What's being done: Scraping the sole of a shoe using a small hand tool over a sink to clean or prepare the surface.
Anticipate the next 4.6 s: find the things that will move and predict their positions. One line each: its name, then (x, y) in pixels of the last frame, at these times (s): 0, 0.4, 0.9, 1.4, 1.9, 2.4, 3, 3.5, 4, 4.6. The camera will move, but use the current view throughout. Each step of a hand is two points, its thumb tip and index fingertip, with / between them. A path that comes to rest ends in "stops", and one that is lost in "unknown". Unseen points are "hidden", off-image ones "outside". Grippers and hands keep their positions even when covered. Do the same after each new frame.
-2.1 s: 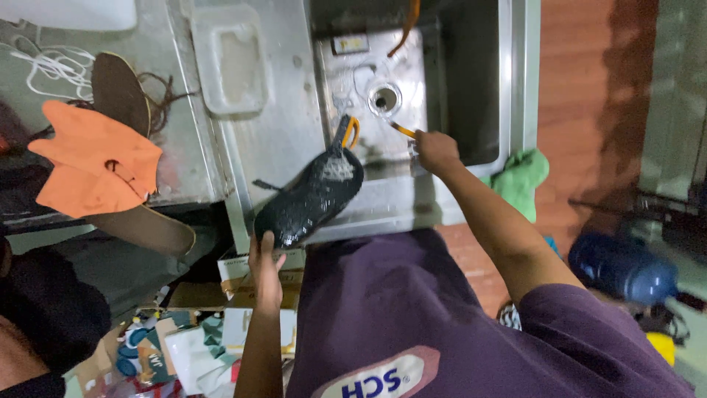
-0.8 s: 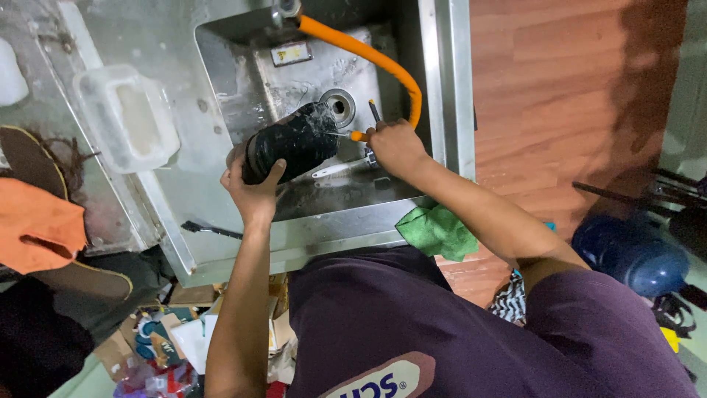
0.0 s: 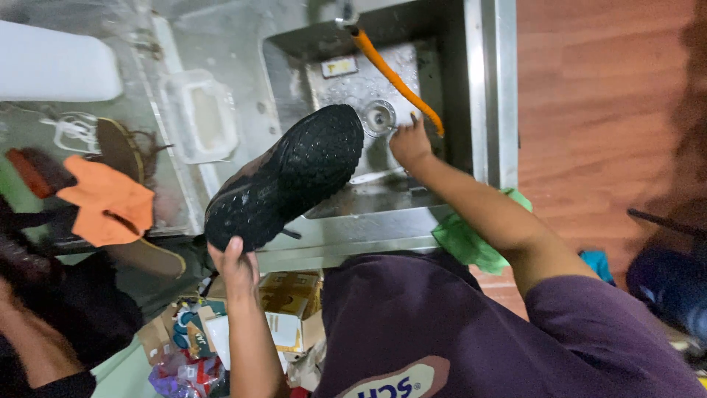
black-soled brown shoe: (285, 179) (235, 203) (288, 253) (300, 266) (302, 273) (302, 270) (307, 271) (305, 269) (309, 268) (270, 244)
slim orange brush: (415, 122) (422, 139) (422, 139) (425, 128) (382, 94) (371, 106) (370, 110) (383, 105) (379, 99) (400, 127)
white-handled brush with dark bristles: (378, 175) (378, 175) (378, 175) (378, 175) (344, 149) (341, 149) (348, 152) (376, 174) stops
left hand: (242, 231)/(214, 214) (184, 278)/(155, 252) (256, 301)/(251, 286) (266, 315)/(261, 301) (268, 324)/(264, 312) (268, 321)/(261, 310) (276, 324)/(269, 316) (275, 322)/(266, 311) (280, 324)/(268, 314) (239, 275)/(232, 264)
right hand: (400, 147)/(401, 147) (351, 201)/(357, 195) (424, 140)/(419, 129) (427, 131)/(424, 123) (382, 81)/(374, 84) (370, 95)/(363, 103) (364, 119)/(373, 112) (385, 99)/(379, 107) (374, 91)/(370, 96) (404, 141)/(408, 136)

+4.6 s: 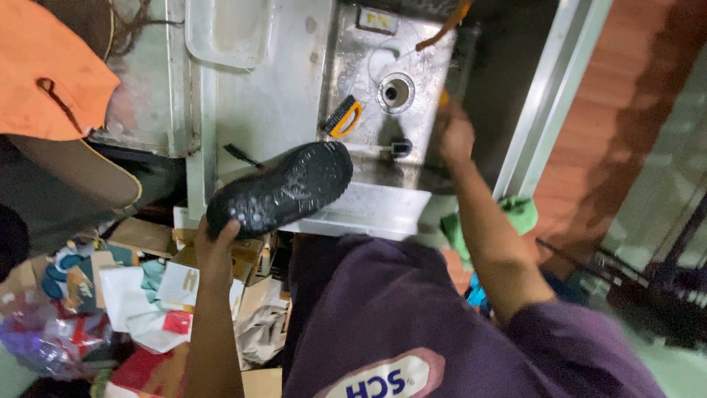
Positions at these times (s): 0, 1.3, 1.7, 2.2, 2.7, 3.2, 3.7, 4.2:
black-soled brown shoe: (281, 190) (267, 178) (270, 183) (285, 185) (290, 198) (305, 196) (279, 184) (273, 174)
slim orange brush: (444, 106) (287, 36) (325, 168) (376, 158) (332, 180) (367, 167) (326, 140) (312, 150)
left hand: (237, 219)/(222, 203) (213, 198)/(218, 181) (222, 194)/(213, 181) (243, 208)/(232, 197) (271, 218)/(247, 206) (275, 222)/(250, 208) (238, 178)/(219, 180) (226, 154)/(216, 158)
right hand: (446, 122)/(449, 118) (289, 45)/(295, 48) (321, 148)/(334, 162) (354, 147)/(371, 160) (318, 163)/(334, 180) (345, 159)/(357, 176) (301, 141)/(324, 146) (286, 142)/(310, 144)

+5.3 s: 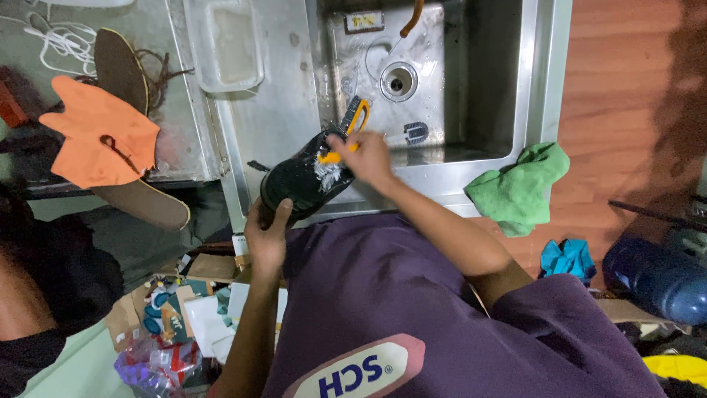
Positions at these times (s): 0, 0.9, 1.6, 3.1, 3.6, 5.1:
black-soled brown shoe: (308, 177) (312, 186) (312, 188) (316, 187) (318, 188) (317, 180)
slim orange brush: (351, 148) (350, 166) (361, 175) (359, 153) (359, 176) (359, 148)
left hand: (292, 193)/(270, 190) (333, 231)/(291, 204) (328, 231)/(283, 209) (301, 216)/(285, 207) (308, 215)/(290, 203) (270, 216)/(270, 212)
right hand: (332, 147)/(349, 163) (343, 152)/(360, 173) (348, 158)/(365, 176) (342, 147)/(360, 160) (336, 164)/(352, 179) (340, 146)/(353, 160)

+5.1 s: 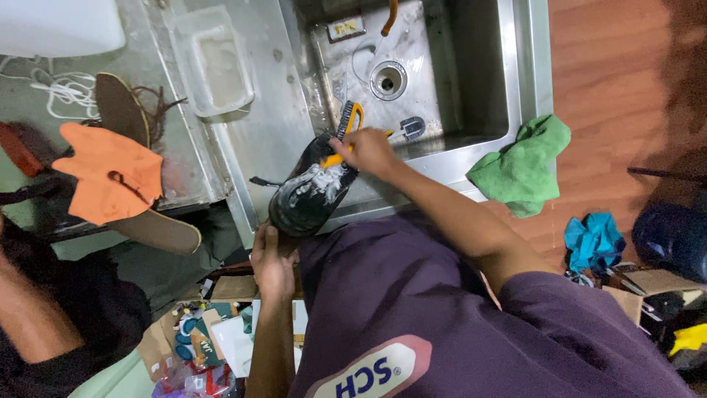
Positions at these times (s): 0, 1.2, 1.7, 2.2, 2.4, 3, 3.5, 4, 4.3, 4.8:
black-soled brown shoe: (314, 186) (313, 215) (310, 213) (309, 192) (313, 183) (308, 180) (321, 179) stops
slim orange brush: (352, 149) (389, 59) (392, 66) (260, 52) (225, 45) (312, 152) (352, 195) (326, 168) (354, 200) (337, 176)
left hand: (272, 226)/(272, 223) (259, 236)/(271, 230) (253, 243)/(268, 232) (291, 241)/(273, 218) (295, 226)/(279, 209) (302, 199)/(285, 186) (322, 187)/(300, 176) (325, 190)/(302, 181) stops
right hand: (333, 150)/(348, 161) (391, 51)/(382, 56) (386, 60)/(384, 67) (266, 60)/(257, 46) (239, 57)/(237, 58) (310, 162)/(315, 171) (353, 196)/(350, 183) (337, 182)/(328, 165) (357, 204)/(347, 189) (346, 185)/(334, 169)

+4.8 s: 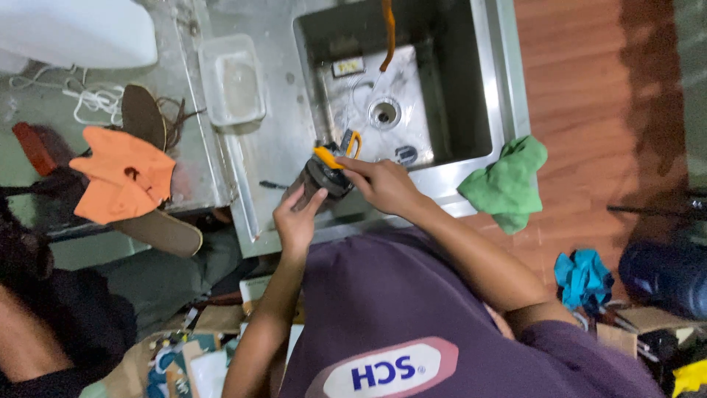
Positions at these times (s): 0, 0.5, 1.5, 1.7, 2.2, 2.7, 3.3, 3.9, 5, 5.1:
slim orange brush: (342, 166) (336, 161) (363, 193) (333, 162) (335, 164) (345, 183) (354, 185) (336, 166) (358, 186) (337, 171)
left hand: (328, 188)/(305, 184) (330, 188)/(307, 183) (322, 198)/(300, 194) (325, 198)/(302, 194) (319, 197)/(297, 193) (316, 200)/(295, 198) (314, 206)/(294, 204) (314, 201)/(295, 196) (310, 209)/(290, 210) (310, 209)/(289, 211)
right hand: (350, 173)/(340, 161) (344, 169)/(333, 155) (367, 196)/(357, 185) (340, 170)/(331, 158) (343, 173)/(331, 161) (348, 184)/(338, 175) (355, 190)/(345, 180) (342, 169)/(329, 157) (358, 189)/(347, 179) (339, 173)/(328, 161)

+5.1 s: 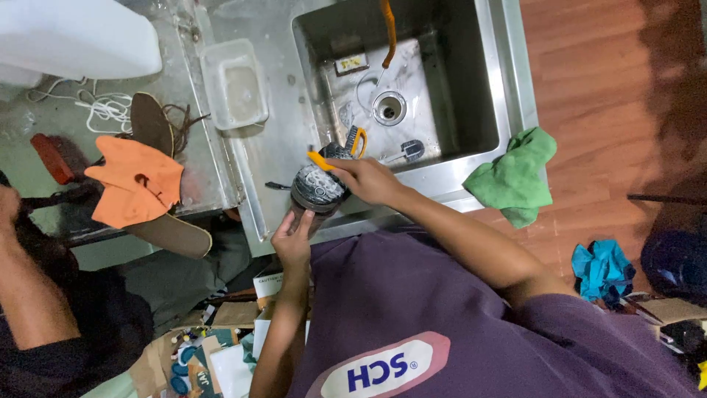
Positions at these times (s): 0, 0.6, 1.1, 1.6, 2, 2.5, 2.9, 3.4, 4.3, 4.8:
slim orange brush: (337, 169) (349, 181) (359, 192) (347, 181) (352, 179) (342, 173) (351, 178) (361, 137) (360, 146) (330, 123)
left hand: (313, 208)/(293, 210) (299, 211)/(284, 213) (306, 214)/(288, 214) (307, 215)/(289, 217) (309, 216)/(293, 215) (310, 215)/(292, 217) (310, 213)/(292, 216) (303, 209)/(290, 211) (319, 201)/(299, 201) (329, 206)/(308, 203)
right hand: (338, 171)/(327, 160) (350, 182)/(339, 175) (357, 187)/(344, 181) (347, 182)/(335, 173) (347, 178)/(339, 171) (344, 173)/(339, 172) (354, 183)/(356, 183) (357, 141)/(356, 142) (336, 146)/(358, 154) (304, 141)/(326, 139)

